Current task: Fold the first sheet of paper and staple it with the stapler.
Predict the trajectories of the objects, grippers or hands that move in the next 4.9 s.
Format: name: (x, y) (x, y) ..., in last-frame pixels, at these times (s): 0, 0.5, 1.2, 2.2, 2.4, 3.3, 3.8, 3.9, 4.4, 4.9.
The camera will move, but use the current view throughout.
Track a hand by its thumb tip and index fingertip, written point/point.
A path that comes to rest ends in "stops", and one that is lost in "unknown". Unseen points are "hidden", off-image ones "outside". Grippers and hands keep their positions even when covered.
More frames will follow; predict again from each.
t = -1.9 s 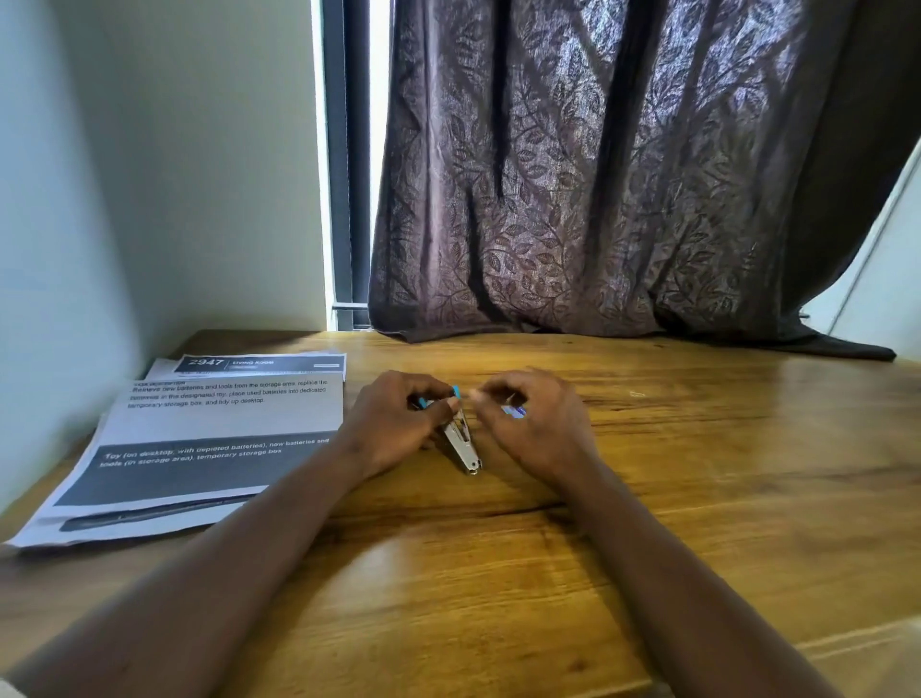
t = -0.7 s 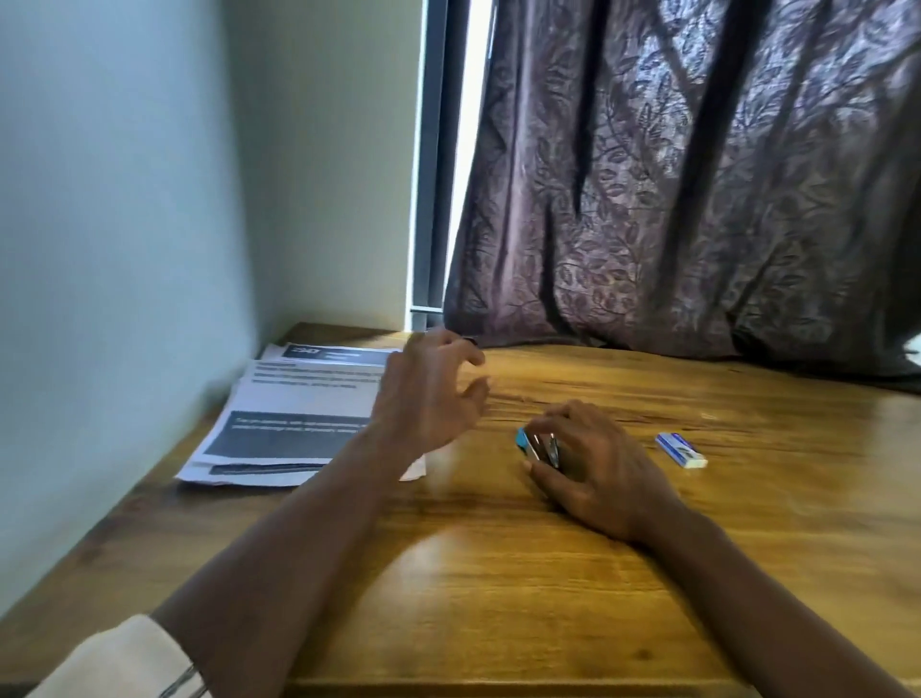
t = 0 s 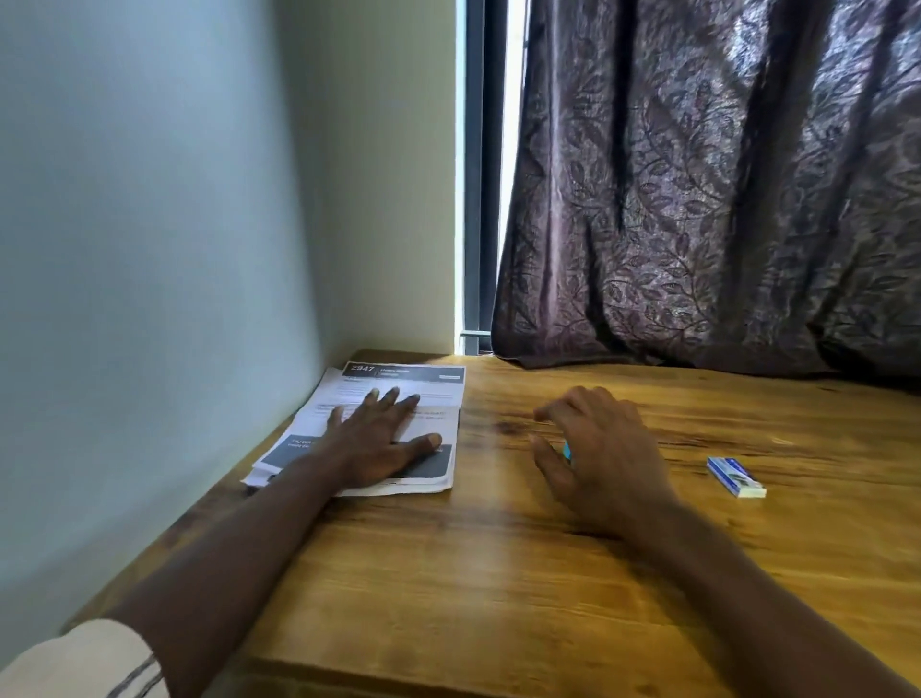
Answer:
printed sheet with dark 2947 header: (381, 420) (375, 419) (391, 423) (411, 391) (422, 392) (439, 358) (443, 414) (446, 422) (447, 443) (452, 458)
left hand: (436, 435)/(415, 391) (437, 435)/(417, 399) (374, 391)/(367, 367) (375, 391)/(354, 360) (369, 375)/(359, 342) (362, 365)/(368, 364) (389, 380)/(369, 339) (389, 393)/(387, 354) (406, 393)/(408, 384) (409, 425)/(417, 409)
right hand: (531, 440)/(537, 419) (428, 403)/(451, 407) (457, 383)/(455, 380) (480, 378)/(485, 381) (505, 361)/(514, 348) (513, 351)/(518, 358) (499, 398)/(502, 369) (488, 386)/(503, 355) (496, 388)/(493, 389) (512, 412)/(490, 413)

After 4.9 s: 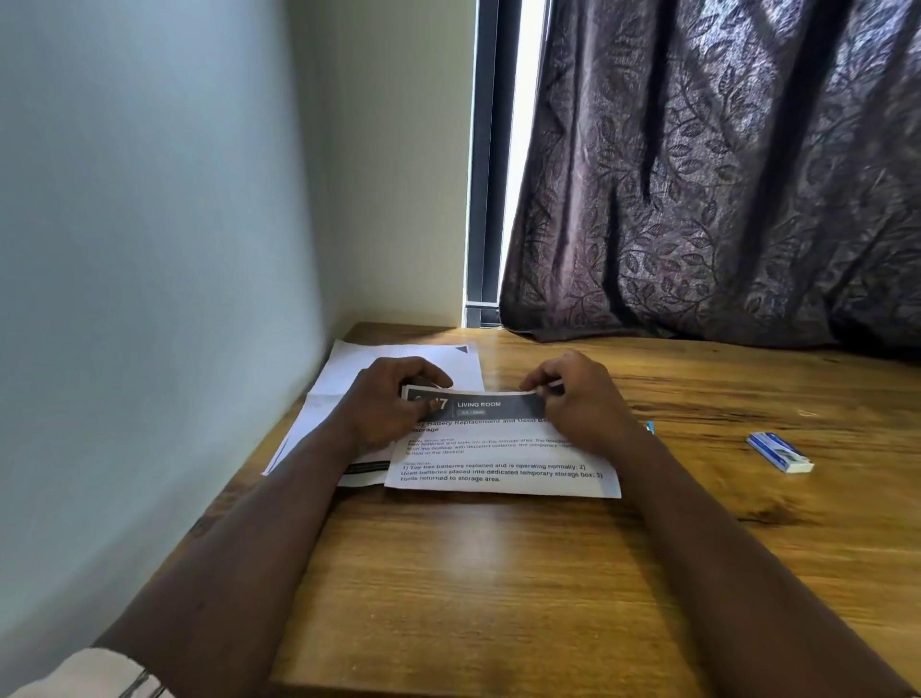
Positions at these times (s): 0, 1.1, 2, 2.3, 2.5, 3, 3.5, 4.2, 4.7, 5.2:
small metal stapler with blue tips: (651, 429) (651, 429) (651, 429) (651, 429) (651, 429) (557, 381) (470, 337) (476, 361) (468, 373) (477, 375)
printed sheet with dark 2947 header: (497, 442) (495, 457) (504, 458) (590, 437) (729, 429) (746, 452) (614, 432) (581, 446) stops
left hand: (438, 406)/(447, 389) (495, 442)/(485, 404) (460, 446)/(458, 409) (487, 434)/(472, 380) (566, 407)/(537, 374) (668, 456)/(647, 427) (517, 349)/(514, 347) (506, 379)/(512, 369) (483, 384)/(482, 367) (483, 384)/(481, 375)
right hand: (548, 390)/(523, 392) (506, 437)/(497, 422) (503, 414)/(510, 398) (629, 376)/(615, 377) (783, 372)/(777, 395) (799, 403)/(792, 409) (634, 364)/(627, 370) (532, 384)/(531, 380) (531, 389)/(529, 385) (522, 396)/(518, 385)

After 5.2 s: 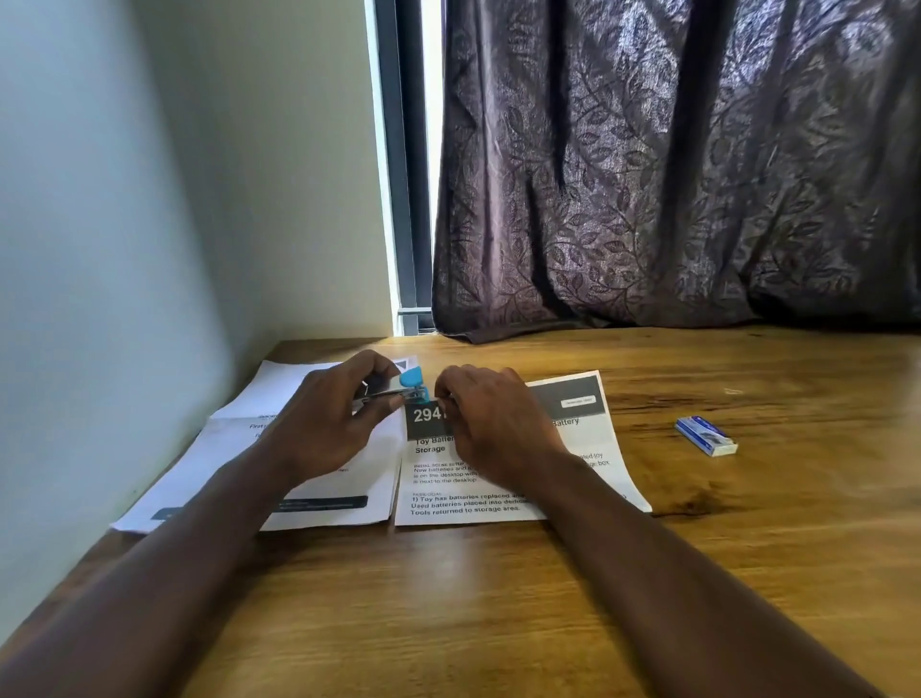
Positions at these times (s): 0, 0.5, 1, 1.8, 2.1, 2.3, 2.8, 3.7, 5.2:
small metal stapler with blue tips: (389, 389) (387, 393) (388, 397) (381, 405) (368, 376) (360, 380) (371, 384) (378, 416) (385, 427)
left hand: (398, 397)/(394, 388) (398, 404)/(385, 387) (391, 401)/(377, 400) (425, 424)/(366, 417) (418, 370)/(387, 393) (403, 371)/(377, 397) (402, 386)/(378, 394) (384, 422)/(381, 400) (409, 422)/(409, 416)
right hand: (442, 406)/(437, 394) (441, 403)/(438, 397) (440, 401)/(438, 398) (439, 405)/(436, 401) (442, 402)/(440, 402) (441, 402)/(439, 401) (437, 403)/(435, 402) (437, 408)/(435, 401) (406, 431)/(416, 379)

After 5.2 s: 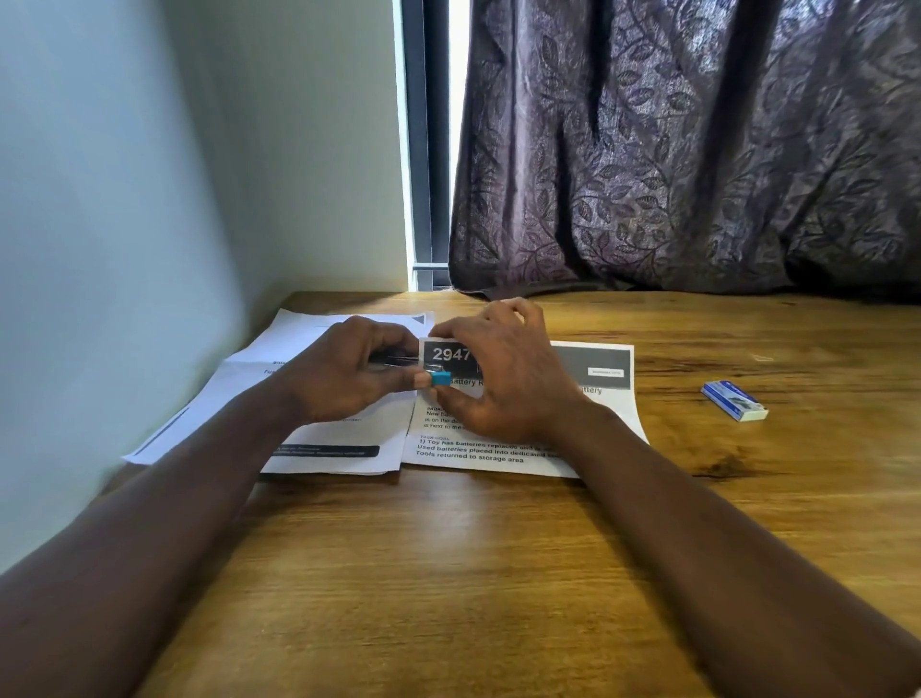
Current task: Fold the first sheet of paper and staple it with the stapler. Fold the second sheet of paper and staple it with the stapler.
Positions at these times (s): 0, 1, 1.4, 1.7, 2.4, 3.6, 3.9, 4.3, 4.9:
small metal stapler with blue tips: (410, 370) (386, 349) (393, 370) (393, 370) (393, 370) (353, 369) (297, 338) (283, 326) (311, 333)
printed sheet with dark 2947 header: (525, 407) (522, 414) (526, 400) (587, 343) (614, 313) (535, 321) stops
white sheet with blinkit logo: (271, 379) (271, 379) (271, 379) (271, 379) (271, 379) (271, 379) (271, 379) (270, 397) (414, 330)
left hand: (427, 375)/(427, 369) (408, 352)/(396, 342) (431, 346)/(405, 328) (449, 345)/(450, 341) (558, 383)/(535, 337) (399, 381)/(376, 353) (361, 347)/(344, 350) (345, 329)/(328, 332) (362, 337)/(347, 336)
right hand: (425, 383)/(436, 331) (467, 353)/(455, 324) (476, 332)/(463, 308) (529, 293)/(541, 240) (672, 319)/(680, 299) (424, 349)/(435, 356) (392, 333)/(439, 348) (381, 360)/(413, 345) (557, 316)/(546, 299)

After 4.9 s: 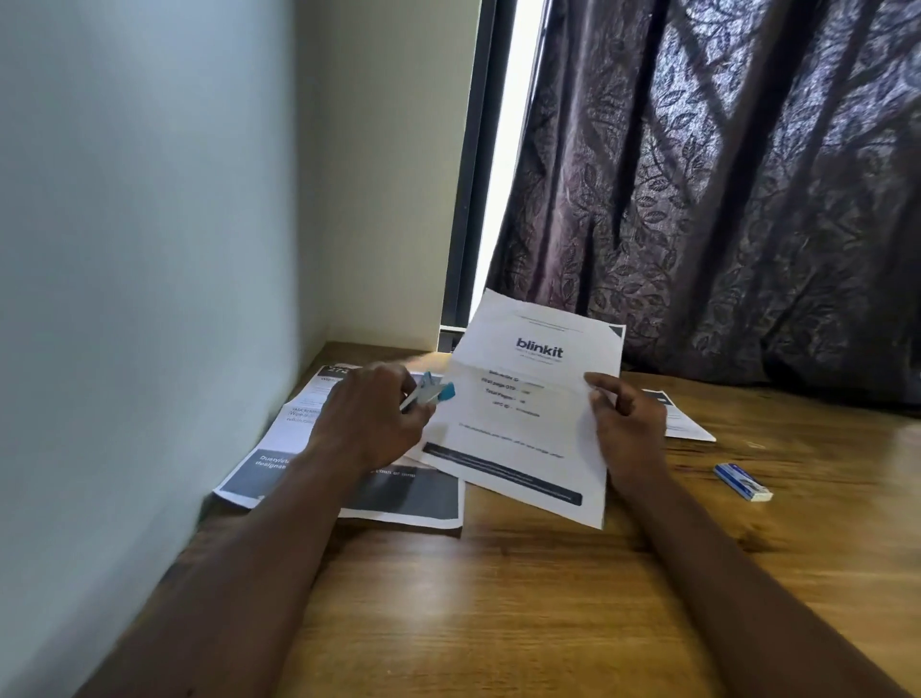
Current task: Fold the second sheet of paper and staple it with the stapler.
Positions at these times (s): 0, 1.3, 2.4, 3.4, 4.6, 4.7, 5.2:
small metal stapler with blue tips: (423, 394) hidden (443, 435) stops
white sheet with blinkit logo: (527, 403) (590, 413) (571, 391) (577, 476) (603, 483) (602, 484) (571, 481)
left hand: (432, 396)/(414, 393) (502, 387)/(506, 332) (475, 348)/(467, 314) (514, 427)/(520, 407) (589, 509)/(566, 448) (590, 510)/(567, 449) (583, 437)/(555, 433)
right hand: (596, 393)/(587, 377) (588, 372)/(621, 314) (598, 391)/(615, 349) (609, 426)/(596, 403) (648, 444)/(643, 429) (623, 442)/(616, 419) (540, 433)/(553, 435)

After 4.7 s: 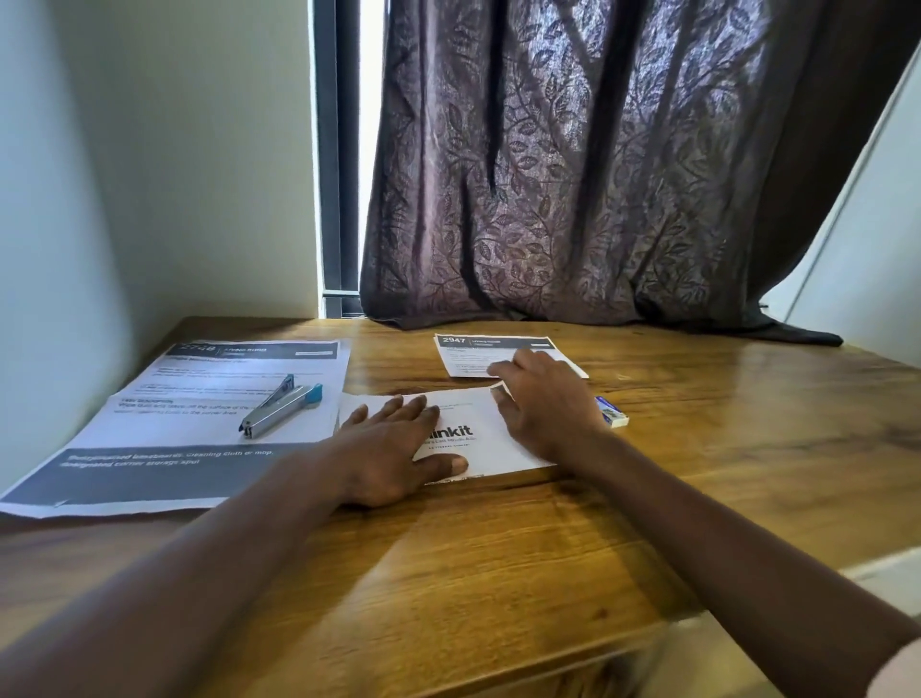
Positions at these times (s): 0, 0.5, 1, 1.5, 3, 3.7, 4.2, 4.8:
small metal stapler with blue tips: (278, 407) (278, 407) (295, 393) (329, 365) (330, 361) (306, 384) (298, 396) (290, 409)
white sheet with blinkit logo: (449, 433) (431, 440) (450, 407) (458, 392) (452, 397) (460, 393) (465, 383) (516, 320)
left hand: (459, 460)/(443, 403) (443, 389)/(422, 388) (313, 399)/(273, 403) (331, 373)/(342, 365) (343, 364)/(355, 352) (322, 389)/(301, 381) (404, 384)/(396, 378) (462, 359)/(433, 333)
right hand: (495, 389)/(491, 368) (416, 390)/(433, 391) (434, 344)/(446, 355) (450, 319)/(466, 337) (423, 327)/(446, 339) (444, 321)/(462, 336) (459, 309)/(472, 326) (578, 323)/(585, 310)

